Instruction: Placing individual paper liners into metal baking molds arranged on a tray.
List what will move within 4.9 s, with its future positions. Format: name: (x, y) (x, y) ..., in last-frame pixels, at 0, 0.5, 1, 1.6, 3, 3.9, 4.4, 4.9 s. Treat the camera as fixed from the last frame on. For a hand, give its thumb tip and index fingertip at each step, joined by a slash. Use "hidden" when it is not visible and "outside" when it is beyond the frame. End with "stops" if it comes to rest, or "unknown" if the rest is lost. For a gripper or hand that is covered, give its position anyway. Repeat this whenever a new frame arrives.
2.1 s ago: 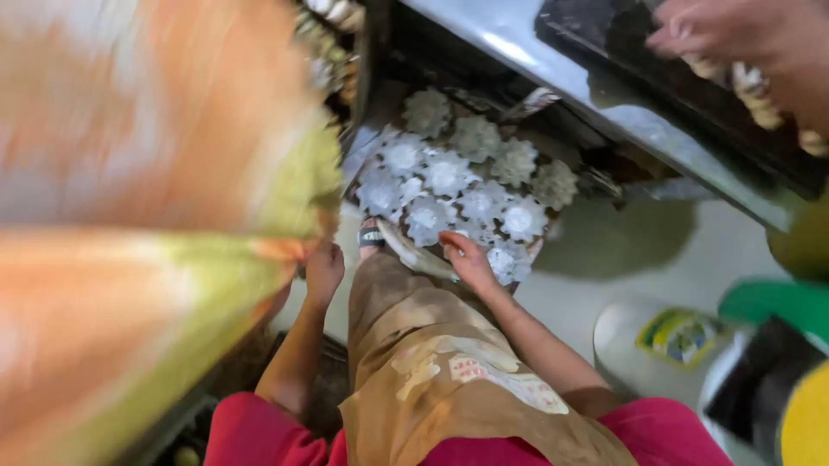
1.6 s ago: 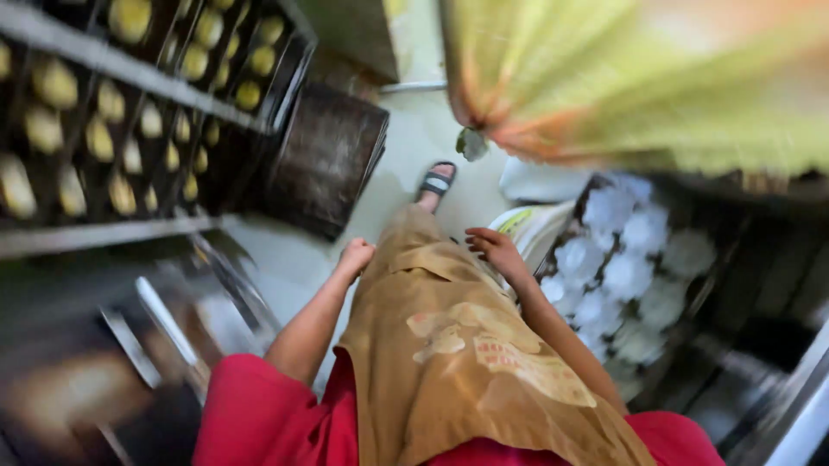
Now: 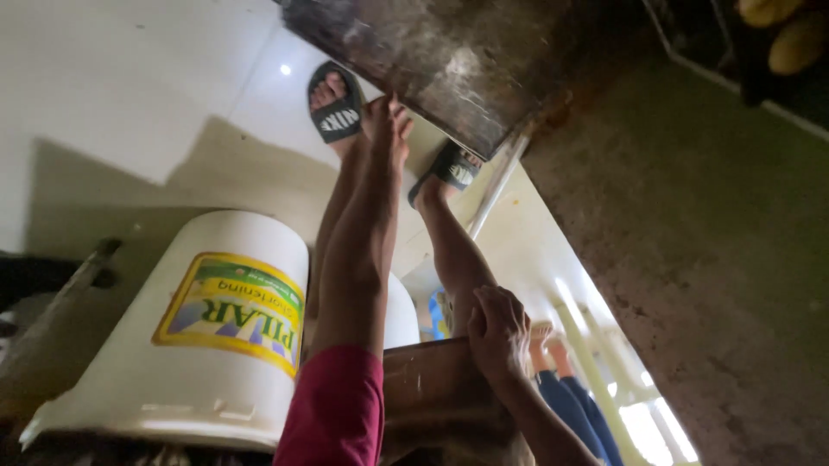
dark metal baking tray: (434, 58) outside (310, 103) outside outside outside stops
left hand: (393, 87)/(395, 89) (381, 55)/(379, 51) (271, 296)/(244, 277) outside outside outside outside outside
right hand: (481, 310)/(481, 288) (488, 302)/(481, 281) (514, 261)/(514, 250) outside/(131, 460) outside outside outside outside

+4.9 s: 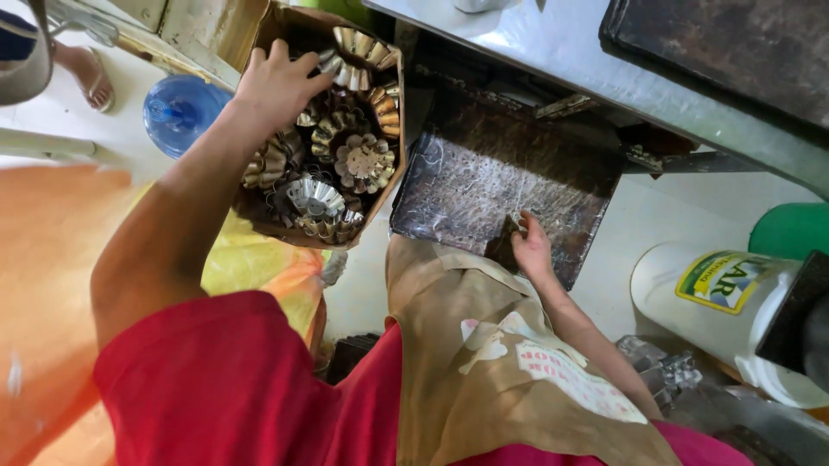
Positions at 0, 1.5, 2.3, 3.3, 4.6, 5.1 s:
stack of fluted metal molds: (304, 93) (363, 156) (370, 172) (309, 151) (354, 93) (529, 232)
left hand: (298, 97)/(329, 72) (365, 146)/(367, 121) (353, 168)/(374, 155) (270, 162)/(271, 132) (315, 94)/(319, 62) (524, 221)/(525, 205)
right hand: (517, 230)/(522, 208) (514, 224)/(518, 207) (525, 227)/(526, 209) (512, 232)/(509, 216) (529, 227)/(530, 219) (544, 209)/(541, 200)

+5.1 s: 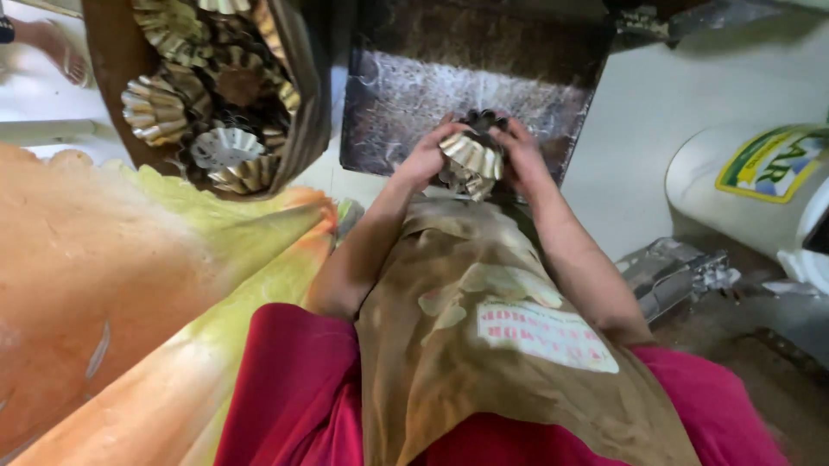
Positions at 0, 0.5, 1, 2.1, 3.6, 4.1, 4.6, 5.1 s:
stack of fluted metal molds: (471, 155) (457, 149) (448, 149) (448, 149) (436, 146) (416, 134) (453, 109) (461, 125)
fluted metal mold: hidden (457, 106) (439, 90) (436, 96) (437, 39) (438, 47) stops
fluted metal mold: hidden hidden hidden (517, 118) (507, 47) stops
fluted metal mold: hidden (542, 116) (538, 110) (567, 46) stops
left hand: (465, 142)/(467, 122) (446, 135)/(409, 118) (471, 120)/(448, 63) (411, 64)/(420, 29) (426, 74)/(426, 22) (386, 110)/(376, 85) (420, 93)/(414, 83) (459, 113)/(448, 93)
right hand: (493, 122)/(493, 110) (535, 133)/(566, 80) (510, 130)/(536, 74) (495, 144)/(501, 123) (437, 160)/(421, 145) (444, 168)/(415, 136) (449, 111)/(472, 70) (524, 99)/(534, 90)

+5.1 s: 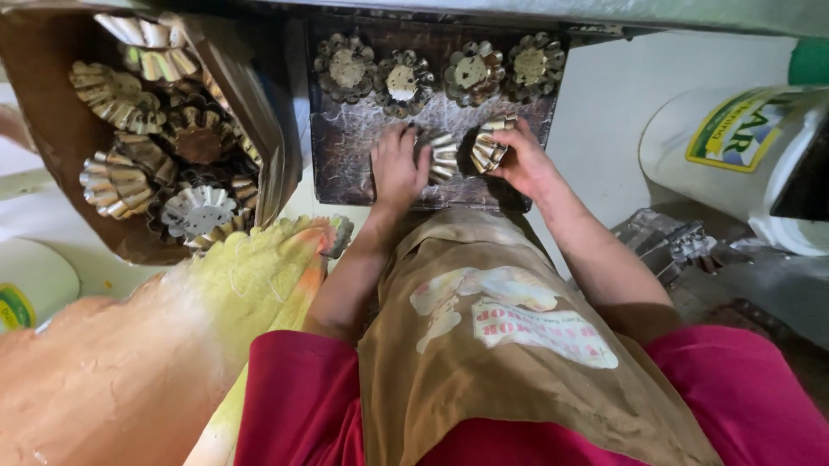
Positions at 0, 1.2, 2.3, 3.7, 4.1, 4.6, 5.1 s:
fluted metal mold: (492, 145) (516, 123) (515, 139) stops
fluted metal mold: hidden hidden hidden (203, 137) (193, 150) (76, 288) (342, 229)
fluted metal mold: hidden hidden hidden hidden hidden (145, 79) (414, 120)
left hand: (430, 146)/(417, 127) (365, 167)/(379, 141) (308, 176)/(308, 156) (236, 146)/(217, 143) (200, 149)/(193, 129) (74, 293)/(62, 265) (388, 236)/(380, 235)
right hand: (493, 129)/(502, 115) (436, 156)/(464, 89) (453, 195)/(447, 155) (448, 207)/(462, 178) (352, 214)/(355, 174) (188, 126)/(192, 134) (451, 92)/(449, 92)

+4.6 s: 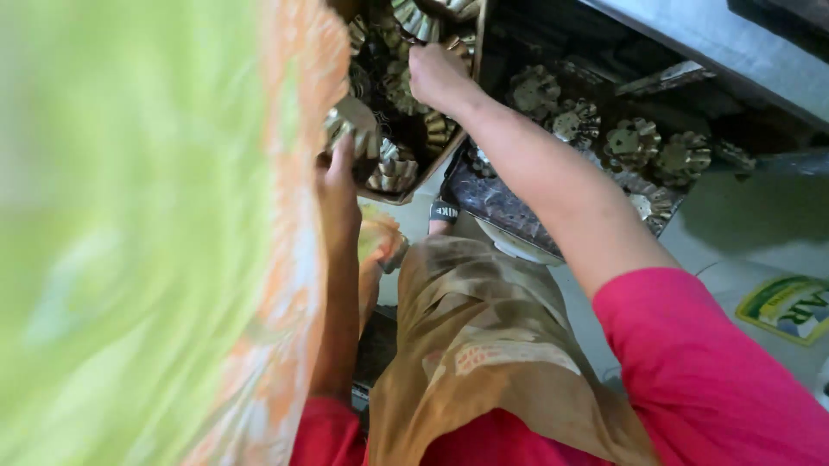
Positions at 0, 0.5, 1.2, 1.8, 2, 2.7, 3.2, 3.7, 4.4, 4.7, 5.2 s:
fluted metal mold: (350, 127) (496, 211) (464, 191) stops
fluted metal mold: hidden hidden (531, 199) (525, 203) (521, 206) (511, 205) stops
fluted metal mold: (417, 26) (601, 144) (563, 230) stops
white paper liner: hidden hidden hidden hidden hidden hidden outside (776, 6) outside outside outside
left hand: (344, 130)/(333, 109) (527, 235)/(523, 230) (488, 220)/(483, 220) (522, 239)/(527, 220) (541, 224)/(541, 213) (587, 176)/(583, 168) outside outside outside outside outside
right hand: (424, 73)/(421, 81) (652, 131)/(652, 130) (583, 245)/(594, 236) (583, 241)/(601, 224) (593, 243)/(622, 231) (615, 206)/(637, 190) (641, 199)/(658, 181) outside outside outside outside

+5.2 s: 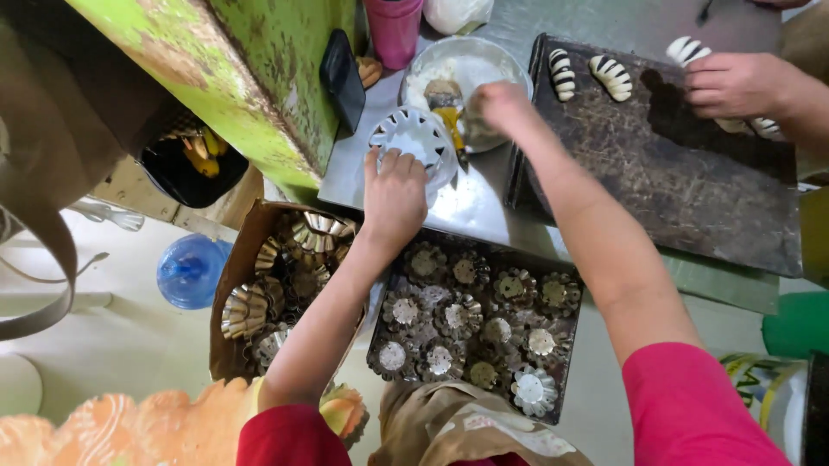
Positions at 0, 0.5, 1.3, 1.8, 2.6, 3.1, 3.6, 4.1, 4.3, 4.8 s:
white paper liner: (479, 116) (548, 135) (560, 343) (544, 386) (540, 375) (544, 378) (547, 382) (551, 398) stops
white paper liner: (408, 140) (410, 137) (498, 301) (508, 369) (487, 365) (504, 368) (494, 378) stops
white paper liner: hidden hidden hidden hidden hidden hidden (407, 136) (474, 164) (546, 230) (574, 132)
left hand: (404, 181)/(415, 176) (428, 153)/(402, 159) (478, 309)/(474, 306) (508, 392)/(507, 393) (496, 380)/(493, 375) (524, 364)/(510, 366) (421, 163)/(416, 172) (465, 180)/(472, 181) (525, 225)/(513, 242) (404, 172)/(406, 172)
right hand: (478, 107)/(471, 108) (573, 144)/(560, 135) (577, 375)/(575, 376) (549, 410)/(545, 397) (529, 392)/(530, 388) (523, 402)/(519, 377) (531, 387)/(525, 371) (525, 341)/(511, 322) (594, 275)/(535, 232) (607, 121)/(607, 112)

